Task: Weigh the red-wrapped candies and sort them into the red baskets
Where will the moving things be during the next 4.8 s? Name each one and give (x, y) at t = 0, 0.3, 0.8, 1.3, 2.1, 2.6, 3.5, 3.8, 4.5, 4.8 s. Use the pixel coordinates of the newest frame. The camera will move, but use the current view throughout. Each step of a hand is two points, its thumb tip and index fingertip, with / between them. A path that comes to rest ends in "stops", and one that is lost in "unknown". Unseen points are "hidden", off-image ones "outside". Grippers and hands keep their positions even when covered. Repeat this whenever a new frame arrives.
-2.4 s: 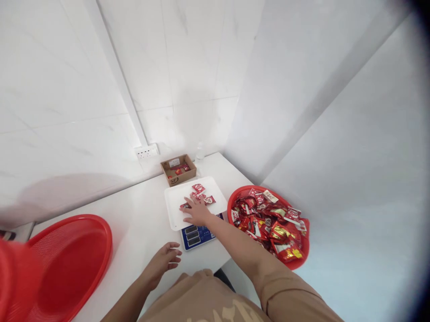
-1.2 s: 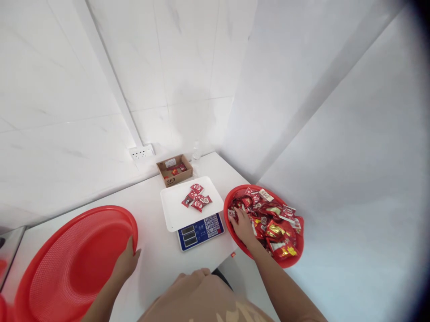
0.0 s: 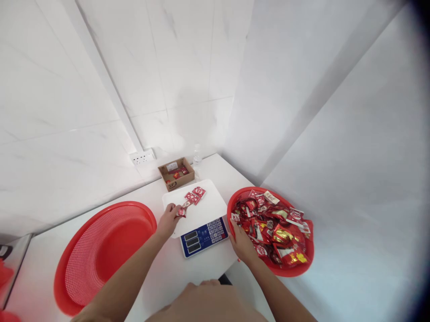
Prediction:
red plastic mesh basket: (105, 256) (105, 256) (105, 256) (105, 256) (105, 256) (114, 253) (136, 244) stops
bunch of red-wrapped candies: (181, 210) (140, 228) (114, 254) stops
bunch of red-and-white candies: (196, 195) (196, 195) (196, 195) (201, 190) (166, 222) (144, 241) stops
small dark red candy: hidden hidden hidden hidden hidden hidden hidden hidden (240, 210) (220, 213)
left hand: (179, 215)/(182, 208) (141, 233)/(141, 224) (187, 217)/(185, 203) (202, 198)/(202, 190) unknown
right hand: (230, 232)/(230, 220) (230, 232)/(230, 219) (231, 232)/(231, 219) (231, 232)/(230, 220) (231, 231)/(231, 217) (231, 233)/(230, 217) (232, 225)/(232, 215) (239, 207)/(243, 197) (240, 212)/(236, 213) (237, 212)/(233, 207)

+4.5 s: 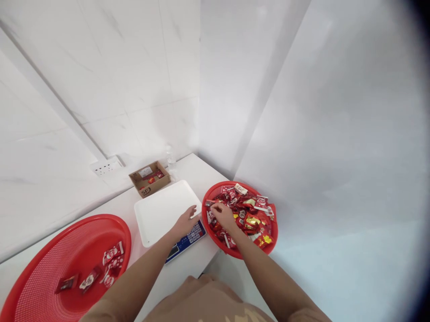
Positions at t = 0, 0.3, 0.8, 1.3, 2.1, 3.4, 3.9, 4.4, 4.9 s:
small dark red candy: (212, 206) (191, 212) (173, 208) stops
red candy with gold lettering: hidden hidden hidden (195, 210) (160, 210) stops
left hand: (201, 213)/(199, 207) (195, 206)/(192, 207) (172, 209)/(168, 202) (193, 205)/(195, 204) (166, 218)/(161, 212) (147, 235)/(146, 227) (142, 246)/(138, 232) (141, 247)/(140, 230) (172, 230)/(169, 220)
right hand: (211, 208)/(208, 210) (209, 209)/(206, 204) (219, 206)/(215, 203) (195, 212)/(194, 206) (213, 221)/(209, 215) (213, 220)/(211, 210) (213, 225)/(211, 216) (217, 216)/(212, 211) (191, 219)/(187, 213)

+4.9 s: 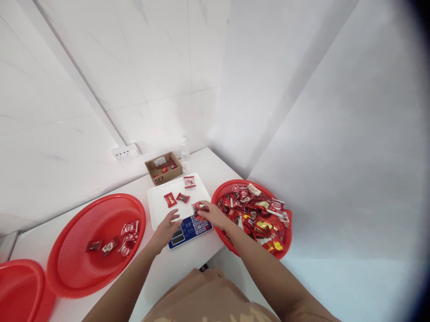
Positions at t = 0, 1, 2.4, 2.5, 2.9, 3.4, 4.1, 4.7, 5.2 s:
small red candy: (198, 207) (194, 198) stops
small dark red candy: (200, 216) (179, 206) (178, 202) stops
red-and-gold candy: hidden hidden hidden hidden hidden hidden hidden (238, 199) (197, 219)
left hand: (180, 219)/(178, 210) (183, 207)/(181, 202) (154, 225)/(153, 217) (154, 225)/(153, 216) (154, 226)/(152, 218) (156, 227)/(153, 220) (154, 225)/(153, 218) (155, 219)/(154, 211) (201, 221)/(198, 222)
right hand: (199, 212)/(195, 206) (208, 207)/(206, 195) (229, 209)/(228, 198) (230, 210)/(229, 198) (230, 204)/(229, 201) (221, 203)/(223, 198) unknown

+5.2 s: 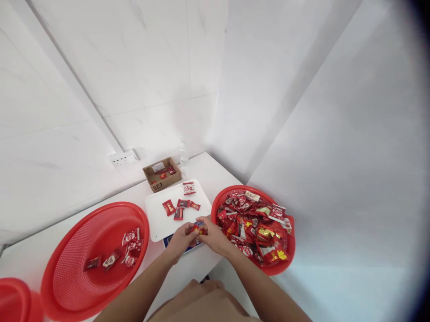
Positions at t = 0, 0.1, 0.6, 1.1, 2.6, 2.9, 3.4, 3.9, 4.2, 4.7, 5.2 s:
red-and-gold candy: (198, 229) (198, 229) (192, 230) (194, 223) (191, 212) (191, 212) (191, 212) (191, 212) (191, 212) (190, 213) (210, 231)
red candy with white print: hidden hidden hidden hidden (225, 208) (199, 236) (188, 231) (185, 218) (180, 209) (173, 224) (212, 240)
left hand: (202, 230)/(199, 232) (199, 228)/(196, 231) (194, 226)/(189, 231) (185, 222)/(186, 221) (190, 236)/(191, 230) (204, 234)/(206, 238) (188, 227)/(186, 227) (187, 225)/(188, 214) (184, 220)/(185, 215) (178, 225)/(179, 223) (203, 258)/(205, 240)
right hand: (197, 237)/(195, 222) (197, 236)/(195, 222) (194, 231)/(195, 228) (198, 224)/(198, 221) (220, 211)/(219, 208) (199, 247)/(195, 225) (188, 236)/(194, 241) (192, 220)/(190, 222) (196, 221)/(193, 218) (189, 216)/(187, 210) (209, 219)/(208, 227)

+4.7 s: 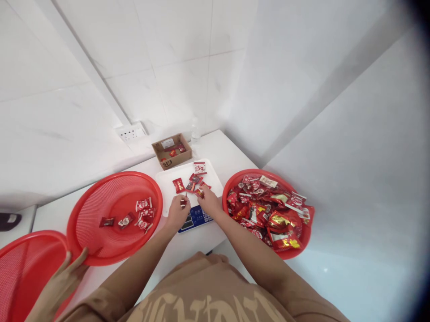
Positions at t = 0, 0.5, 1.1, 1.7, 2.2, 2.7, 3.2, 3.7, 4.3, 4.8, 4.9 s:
red plastic mesh basket: (30, 276) (30, 276) (30, 276) (23, 290) (94, 232) (108, 219) stops
red candy with gold lettering: (179, 185) (179, 185) (179, 185) (179, 185) (179, 185) (180, 184) (185, 183) (164, 192) (133, 204) stops
white-and-red candy packet: (200, 167) (200, 167) (200, 167) (200, 167) (200, 167) (200, 167) (200, 167) (200, 167) (198, 167) (191, 172) (180, 172)
small dark red candy: (191, 186) (191, 186) (191, 186) (191, 186) (191, 186) (191, 187) hidden hidden (127, 234) stops
red-and-gold candy: (200, 193) (222, 214) hidden hidden hidden hidden hidden hidden hidden hidden hidden
red candy with white print: (183, 202) (224, 222) hidden hidden hidden hidden hidden hidden hidden hidden hidden
left hand: (188, 204)/(189, 202) (213, 238)/(215, 221) (118, 221)/(103, 214) (92, 230)/(69, 227) (143, 204)/(137, 202) (189, 189)/(180, 179) (183, 185)/(187, 180) (159, 189)/(152, 180) (207, 181)/(206, 174) (190, 180)/(194, 177) (178, 180)/(182, 176)
right hand: (199, 196)/(197, 189) (221, 202)/(220, 209) (231, 214)/(228, 209) stops

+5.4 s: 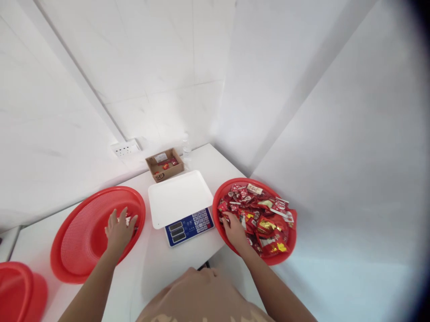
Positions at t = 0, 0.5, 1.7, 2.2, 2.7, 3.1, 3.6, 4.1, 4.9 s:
white-and-red candy packet: (126, 221) (119, 229) stops
red-and-white candy packet: hidden hidden (249, 200) (196, 214) (175, 186) stops
red candy packet: hidden hidden hidden (215, 213) (206, 210) (189, 220) (179, 199) (173, 193) (173, 193)
left hand: (134, 214)/(126, 208) (176, 219)/(174, 208) (221, 223)/(220, 214) (198, 206)/(197, 210) (182, 202)/(176, 200) (191, 214)/(191, 218) (179, 198)/(180, 198) (180, 216)/(181, 216) (183, 224)/(184, 222)
right hand: (225, 218)/(222, 212) (225, 213)/(224, 202) (260, 191)/(256, 193) (214, 205)/(216, 207) (200, 210)/(203, 204) (190, 226)/(192, 209) (209, 211)/(215, 201) (232, 221)/(233, 207) (248, 210)/(252, 200)

